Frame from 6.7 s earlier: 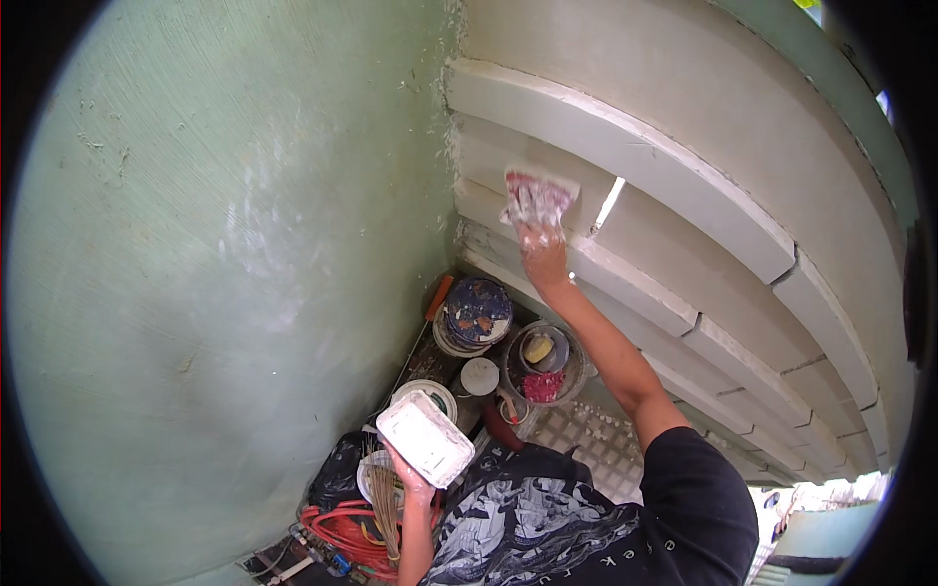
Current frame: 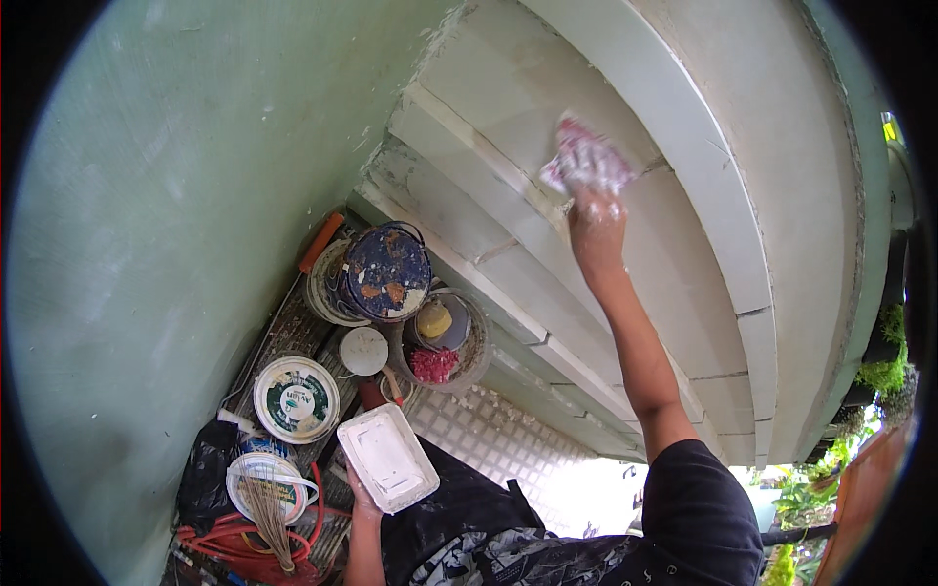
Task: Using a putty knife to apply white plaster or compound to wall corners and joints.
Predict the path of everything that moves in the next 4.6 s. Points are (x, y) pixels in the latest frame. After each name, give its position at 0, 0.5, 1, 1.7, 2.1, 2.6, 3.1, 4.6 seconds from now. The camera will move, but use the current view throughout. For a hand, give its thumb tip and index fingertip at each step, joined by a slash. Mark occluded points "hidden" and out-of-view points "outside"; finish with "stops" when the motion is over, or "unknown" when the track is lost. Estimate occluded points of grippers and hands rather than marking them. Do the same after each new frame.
white rectangular plastic tub: hidden hidden (390, 455) (387, 414) (426, 431) (487, 520) (503, 507) (572, 499)
plaster-covered red putty scraper: (585, 158) (538, 191) (541, 173) (518, 357) (505, 435) (569, 499) (590, 521) (609, 471)
right hand: (586, 204)/(566, 163) (574, 222)/(549, 180) (547, 202)/(532, 166) (541, 361)/(564, 316) (520, 446)/(526, 421) (580, 502)/(585, 467) (591, 525)/(594, 510) (617, 464)/(599, 443)

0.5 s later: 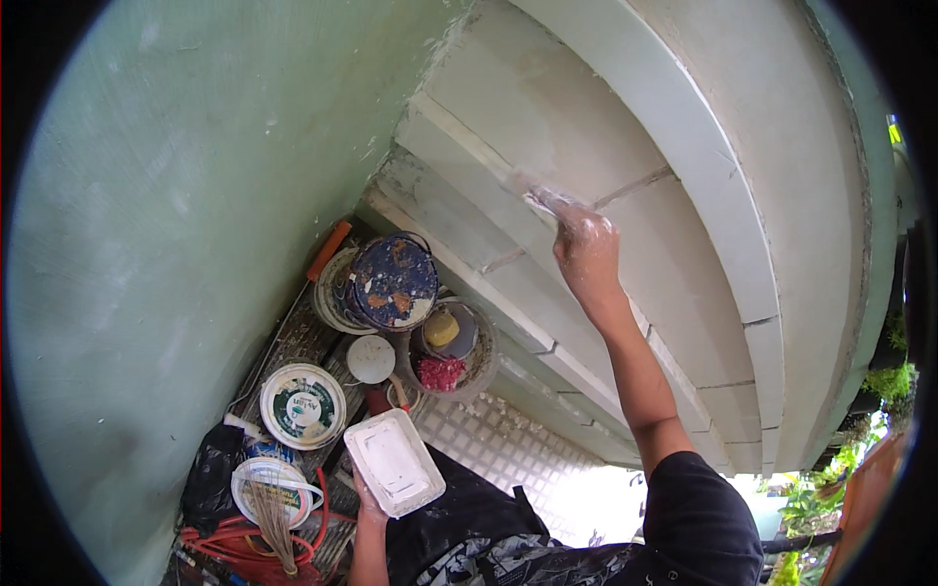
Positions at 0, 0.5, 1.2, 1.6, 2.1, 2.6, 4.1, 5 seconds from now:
white rectangular plastic tub: hidden (396, 461) (394, 420) (432, 438) (490, 527) (508, 514) (577, 507) (576, 511)
plaster-covered red putty scraper: (545, 199) (548, 180) (524, 366) (511, 443) (573, 508) (594, 529) (615, 479) (608, 495)
right hand: (582, 229)/(557, 187) (555, 210)/(540, 173) (547, 370)/(570, 326) (526, 454)/(532, 430) (584, 511)/(590, 476) (595, 533)/(598, 519) (622, 472)/(605, 451) (617, 491)/(598, 470)

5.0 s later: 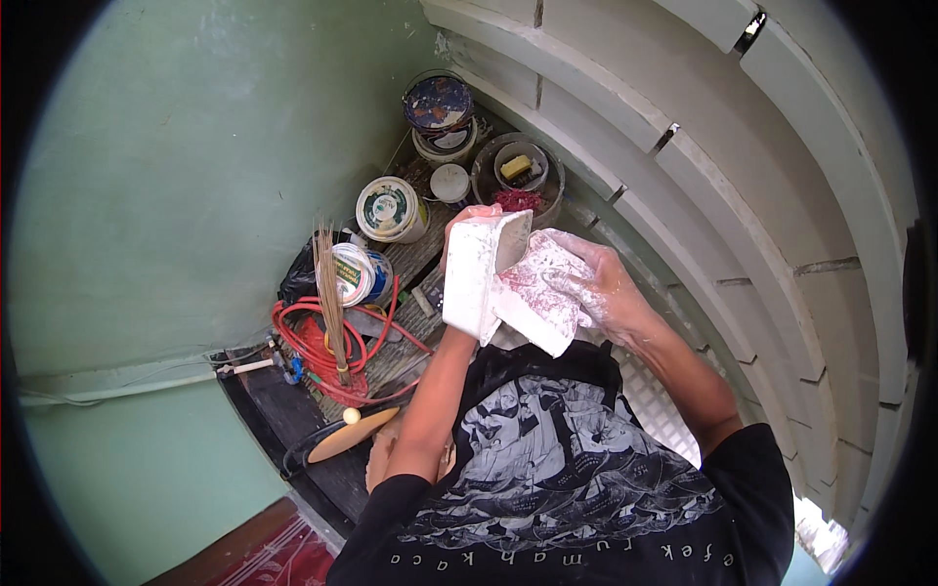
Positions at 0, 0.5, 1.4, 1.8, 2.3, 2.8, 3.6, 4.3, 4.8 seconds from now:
white rectangular plastic tub: (482, 272) (490, 257) (493, 256) (500, 248) (508, 247) (537, 267) (538, 270) (551, 282) (555, 281)
plaster-covered red putty scraper: (545, 289) (539, 296) (610, 259) (582, 256) (571, 250) (579, 231) (558, 267) (561, 269) (569, 270)
left hand: (486, 239)/(480, 211) (491, 243)/(489, 223) (453, 296)/(487, 254) (479, 316)/(491, 254) (498, 289)/(497, 240) (487, 268)/(524, 236) (484, 260)/(522, 240) (492, 268)/(530, 248) (500, 269)/(532, 252)
right hand: (549, 279)/(537, 244) (547, 279)/(529, 257) (633, 243)/(633, 203) (600, 253)/(605, 216) (594, 253)/(596, 209) (603, 235)/(611, 192) (577, 281)/(588, 227) (584, 267)/(588, 222) (582, 255)/(576, 220)

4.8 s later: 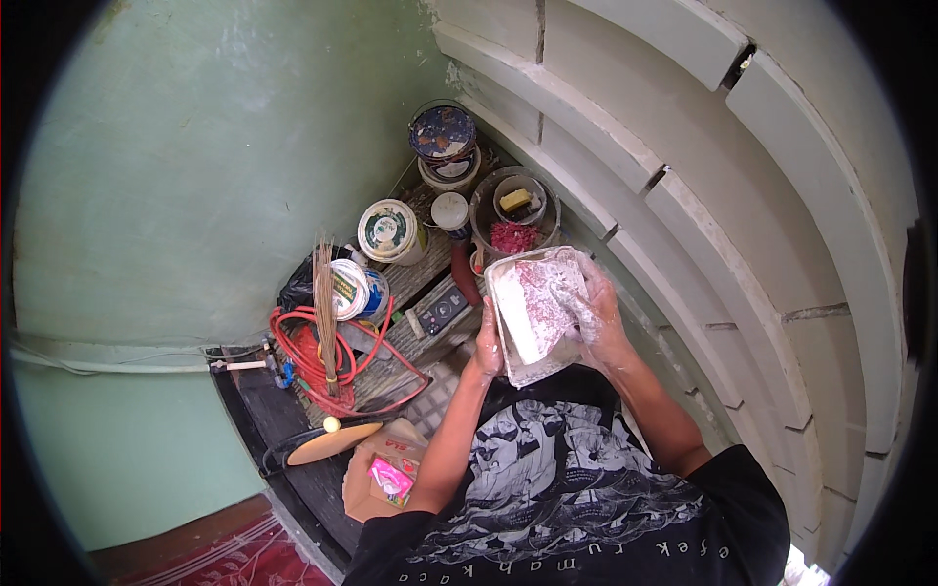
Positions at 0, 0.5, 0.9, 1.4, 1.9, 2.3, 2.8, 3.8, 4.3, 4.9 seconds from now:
white rectangular plastic tub: (533, 315) (511, 304) (503, 295) (509, 286) (485, 296) (502, 297) (497, 291) (485, 305) (436, 285) (415, 283)
plaster-covered red putty scraper: (541, 305) (534, 301) (519, 314) (531, 317) (534, 312) (510, 334) (526, 319) (493, 330) (438, 302) (465, 195)
left hand: (480, 299)/(515, 285) (458, 297)/(500, 277) (448, 314)/(488, 284) (463, 302)/(503, 283) (441, 311)/(470, 282) (463, 329)/(462, 294) (449, 320)/(489, 292) (443, 336)/(466, 294) (393, 314)/(431, 283) (369, 284)/(400, 265)
right hand: (554, 292)/(552, 257) (562, 295)/(567, 258) (540, 322)/(534, 280) (551, 313)/(546, 279) (556, 307)/(557, 272) (540, 347)/(521, 314) (549, 321)/(550, 275) (522, 338)/(497, 312) (458, 291)/(459, 260) (469, 212)/(455, 181)

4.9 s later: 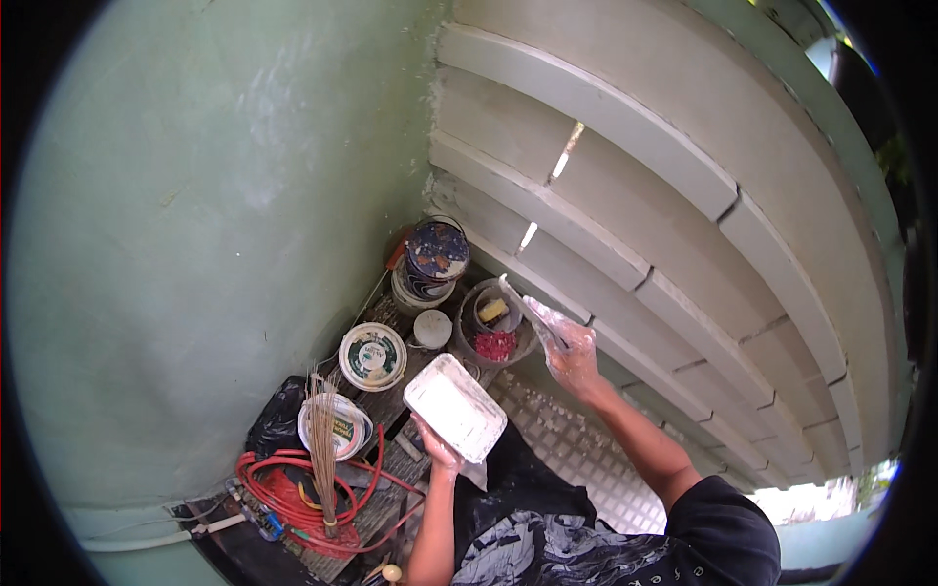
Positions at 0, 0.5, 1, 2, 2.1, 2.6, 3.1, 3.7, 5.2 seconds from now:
white rectangular plastic tub: (456, 409) (436, 423) (421, 436) (399, 447) (392, 435) (401, 356) (383, 264) (374, 257) (376, 242)
plaster-covered red putty scraper: (544, 321) (478, 138) (476, 142) (510, 180) (512, 178) (515, 163) (507, 163) (457, 124) (521, 145)
left hand: (407, 419)/(429, 393) (398, 439)/(409, 412) (383, 461)/(389, 429) (356, 469)/(358, 432) (348, 457)/(352, 419) (361, 343)/(389, 324) (368, 227)/(396, 245) (361, 219)/(384, 240) (363, 203)/(396, 224)
right hand: (546, 335)/(536, 309) (462, 165)/(450, 146) (461, 170)/(453, 149) (508, 191)/(523, 182) (504, 187)/(522, 178) (495, 175)/(509, 175) (489, 172)/(509, 166) (439, 143)/(449, 124) (506, 147)/(522, 141)

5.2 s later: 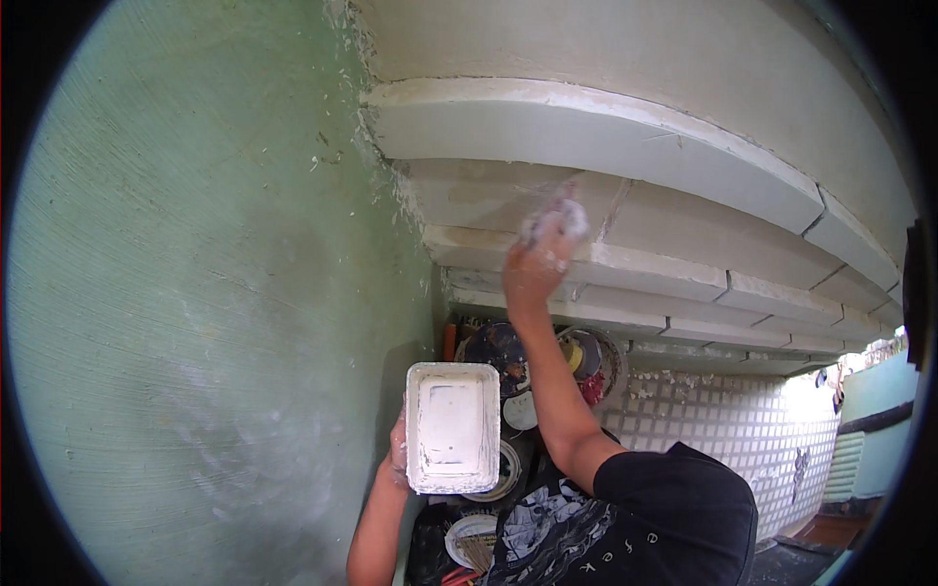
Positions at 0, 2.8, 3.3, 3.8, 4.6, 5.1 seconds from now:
plaster-covered red putty scraper: (557, 218) (453, 196) (460, 193) (445, 190) (463, 192) (506, 197)
right hand: (538, 229)/(555, 212) (438, 234)/(430, 212) (440, 233)/(433, 203) (423, 228)/(422, 196) (446, 240)/(437, 204) (483, 239)/(478, 205)

